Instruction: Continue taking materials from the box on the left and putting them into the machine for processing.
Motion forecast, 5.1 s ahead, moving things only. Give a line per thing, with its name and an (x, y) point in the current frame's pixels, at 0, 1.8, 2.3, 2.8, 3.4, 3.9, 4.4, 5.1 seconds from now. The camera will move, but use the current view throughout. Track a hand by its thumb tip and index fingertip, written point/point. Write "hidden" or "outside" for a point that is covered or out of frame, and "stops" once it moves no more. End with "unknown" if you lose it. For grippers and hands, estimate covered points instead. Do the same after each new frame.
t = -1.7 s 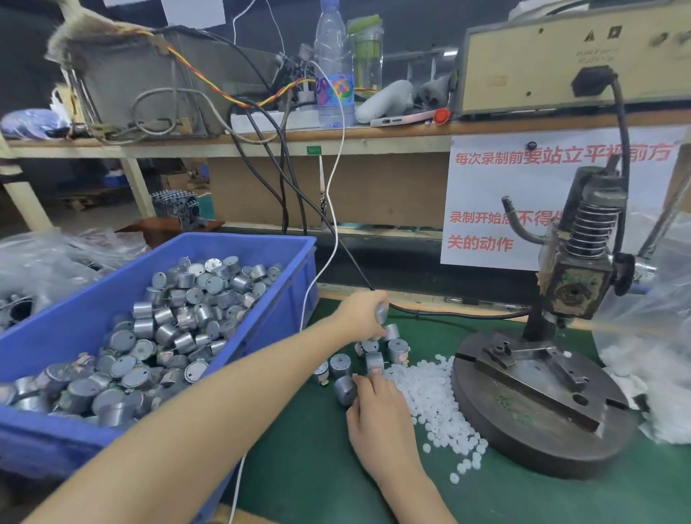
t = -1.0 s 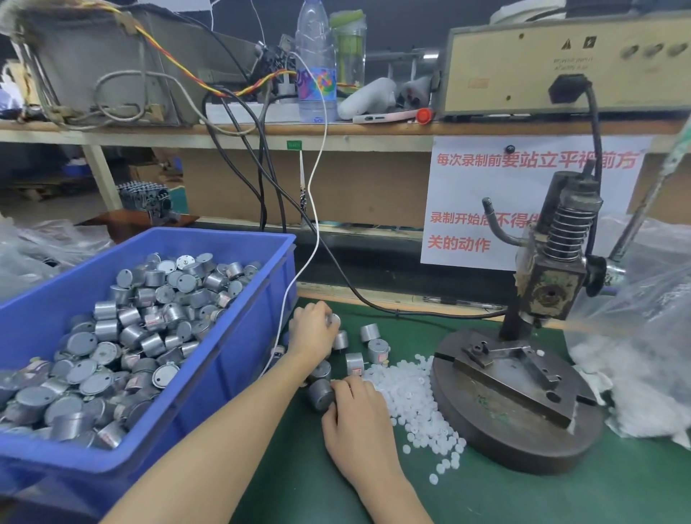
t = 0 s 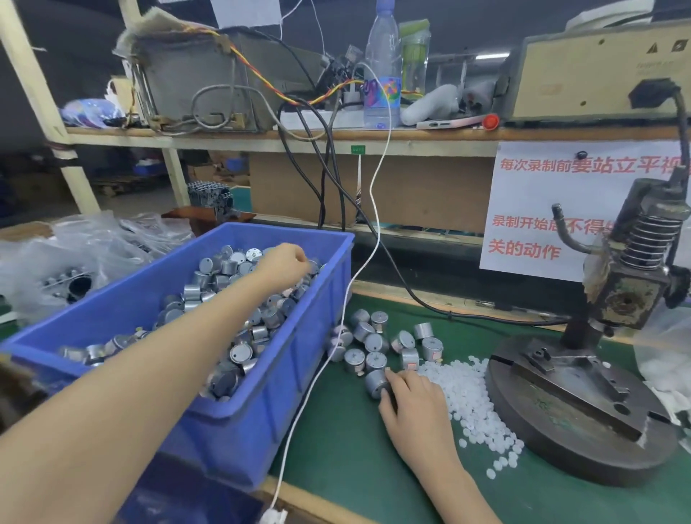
handful of silver motors: hidden hidden hidden hidden (318, 238) (426, 299) (408, 315) hidden
right hand: (384, 408)/(388, 384) (396, 411)/(395, 388) (397, 403)/(394, 388) (397, 406)/(396, 389) (395, 404)/(394, 391) (388, 416)/(389, 397) (386, 414)/(392, 403) (387, 413)/(391, 403)

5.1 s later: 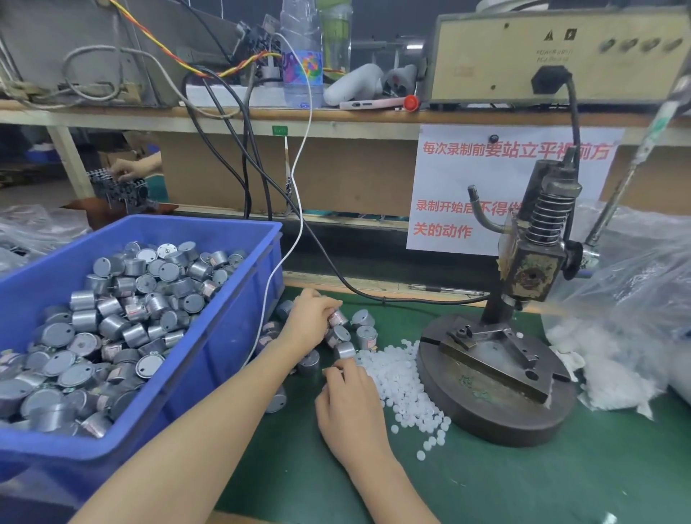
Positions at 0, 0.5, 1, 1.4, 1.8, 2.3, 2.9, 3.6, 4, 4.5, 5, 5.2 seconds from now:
small silver motor: (337, 319) (353, 344) (421, 419) (425, 410) (425, 410) (412, 410) (381, 415) hidden hidden hidden (376, 409) (378, 410)
left hand: (328, 304)/(337, 296) (375, 342)/(356, 310) (394, 412)/(433, 360) (397, 421)/(390, 415) (401, 420)/(398, 416) (394, 410)/(386, 416) (353, 392)/(368, 408) (351, 395)/(360, 407) (355, 394)/(365, 400) (341, 391)/(339, 392) (370, 403)/(384, 393) (370, 408)/(382, 396)
right hand: (321, 409)/(324, 399) (388, 350)/(400, 319) (399, 407)/(405, 382) (418, 406)/(416, 384) (410, 401)/(413, 390) (415, 398)/(409, 369) (383, 399)/(380, 363) (370, 409)/(370, 367) (365, 411)/(366, 368) (361, 415)/(360, 371) (372, 413)/(371, 366) (375, 409)/(382, 362)

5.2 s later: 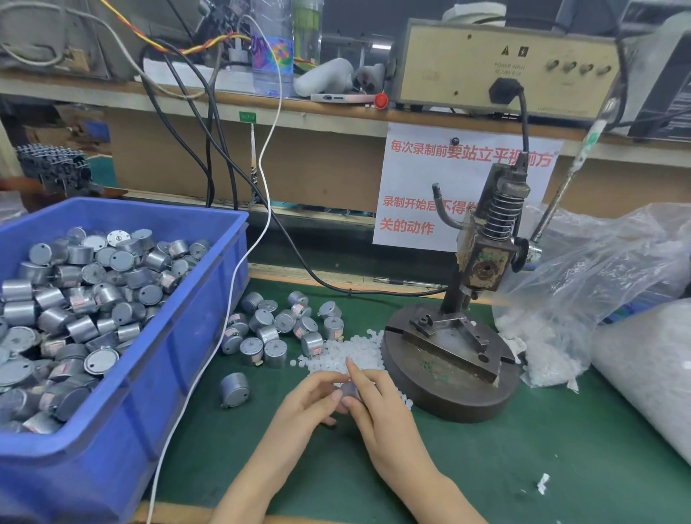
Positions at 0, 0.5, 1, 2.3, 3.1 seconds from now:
metal press lever: (575, 167) (575, 167) (575, 167) (575, 167) (637, 217)
small silver motor: (349, 392) (347, 397) (347, 397) (455, 330) (437, 430)
left hand: (338, 394)/(350, 382) (345, 407)/(348, 387) (339, 392)/(342, 380) (321, 380)/(338, 387) (318, 374)/(335, 384)
right hand: (344, 395)/(350, 349) (345, 398)/(337, 364) (339, 435)/(336, 391) (463, 321)/(489, 294) (557, 232)/(569, 230)

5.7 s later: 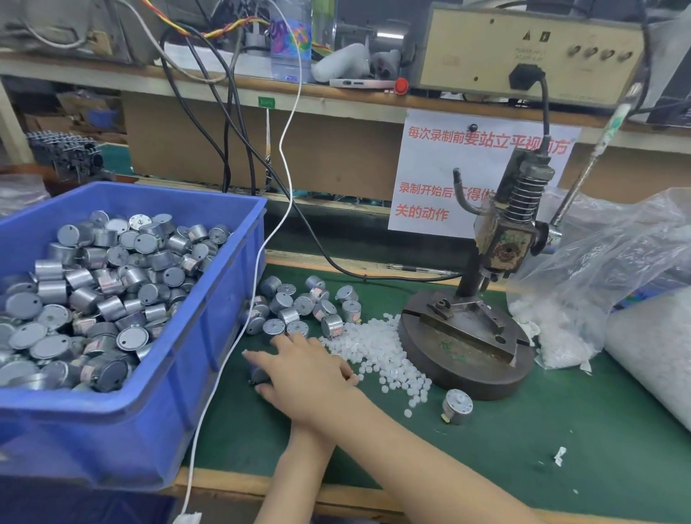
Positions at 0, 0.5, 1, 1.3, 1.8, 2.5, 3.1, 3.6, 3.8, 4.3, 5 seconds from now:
small silver motor: (258, 374) (267, 362) (402, 355) (391, 364) (375, 372) hidden hidden (399, 358) (392, 363) (383, 370) (378, 365)
right hand: (258, 379)/(245, 344) (267, 363)/(275, 351) (390, 350)/(385, 328) (377, 364)/(387, 348) (365, 369)/(365, 336) (353, 375)/(356, 336) (349, 375)/(354, 335) (390, 356)/(389, 330) (376, 363)/(378, 348) (368, 371)/(371, 359) (360, 375)/(367, 349)

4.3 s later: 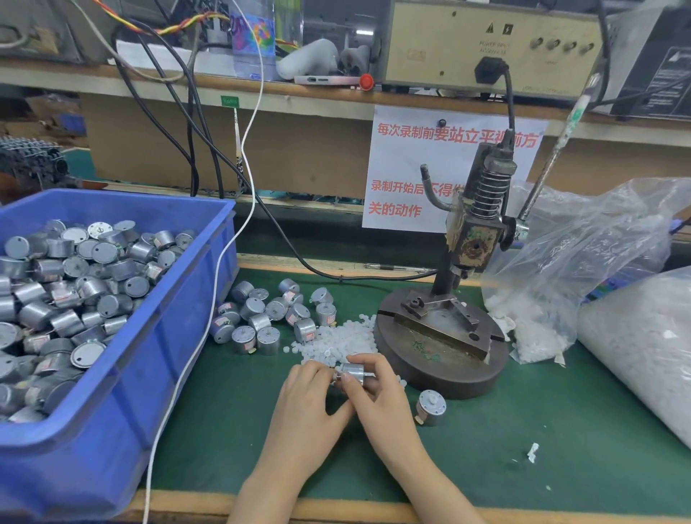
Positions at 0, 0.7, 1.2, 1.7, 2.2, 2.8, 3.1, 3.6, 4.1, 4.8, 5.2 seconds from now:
metal press lever: (561, 146) (561, 146) (561, 146) (561, 146) (561, 146) (612, 194) (606, 192) (561, 147) stops
small silver motor: (352, 375) (347, 371) (449, 318) (448, 308) (449, 311) (449, 311) (449, 311) (447, 309) (478, 390) (470, 403) (465, 411)
left hand: (352, 390)/(341, 386) (348, 394)/(344, 347) (334, 377)/(330, 357) (324, 376)/(336, 350) (326, 379)/(341, 348) (326, 379)/(337, 345) (335, 379)/(342, 360) (339, 381)/(340, 375) (342, 388)/(333, 392) (346, 382)/(335, 390) (323, 383)/(321, 390)
right hand: (339, 376)/(342, 364) (331, 381)/(336, 354) (433, 319)/(446, 306) (436, 307)/(463, 287) (507, 244)/(528, 213) (546, 194)/(555, 214) (537, 211)/(548, 199) (430, 304)/(445, 291) (452, 396)/(470, 380) (442, 385)/(420, 344) (306, 330)/(290, 304)

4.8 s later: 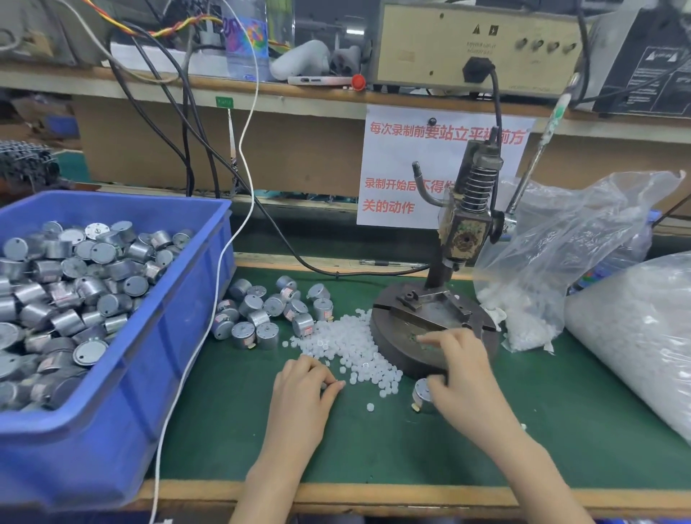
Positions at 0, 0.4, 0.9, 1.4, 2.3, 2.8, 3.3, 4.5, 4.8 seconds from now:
small silver motor: (303, 325) (297, 326) (307, 328) (348, 344) (332, 376) (329, 378) (329, 372) (345, 364) (341, 365)
left hand: (344, 374)/(334, 381) (322, 375)/(320, 381) (314, 366)/(322, 367) (306, 365)/(317, 357) (295, 366)/(310, 355) (295, 365)/(311, 356) (293, 367)/(310, 355) (339, 382)/(342, 357) (333, 374)/(338, 354)
right hand: (437, 374)/(415, 335) (304, 325)/(288, 300) (316, 326)/(306, 306) (331, 341)/(336, 312) (328, 365)/(323, 332) (324, 368)/(320, 333) (318, 376)/(315, 338) (331, 370)/(351, 357) (327, 367)/(345, 353)

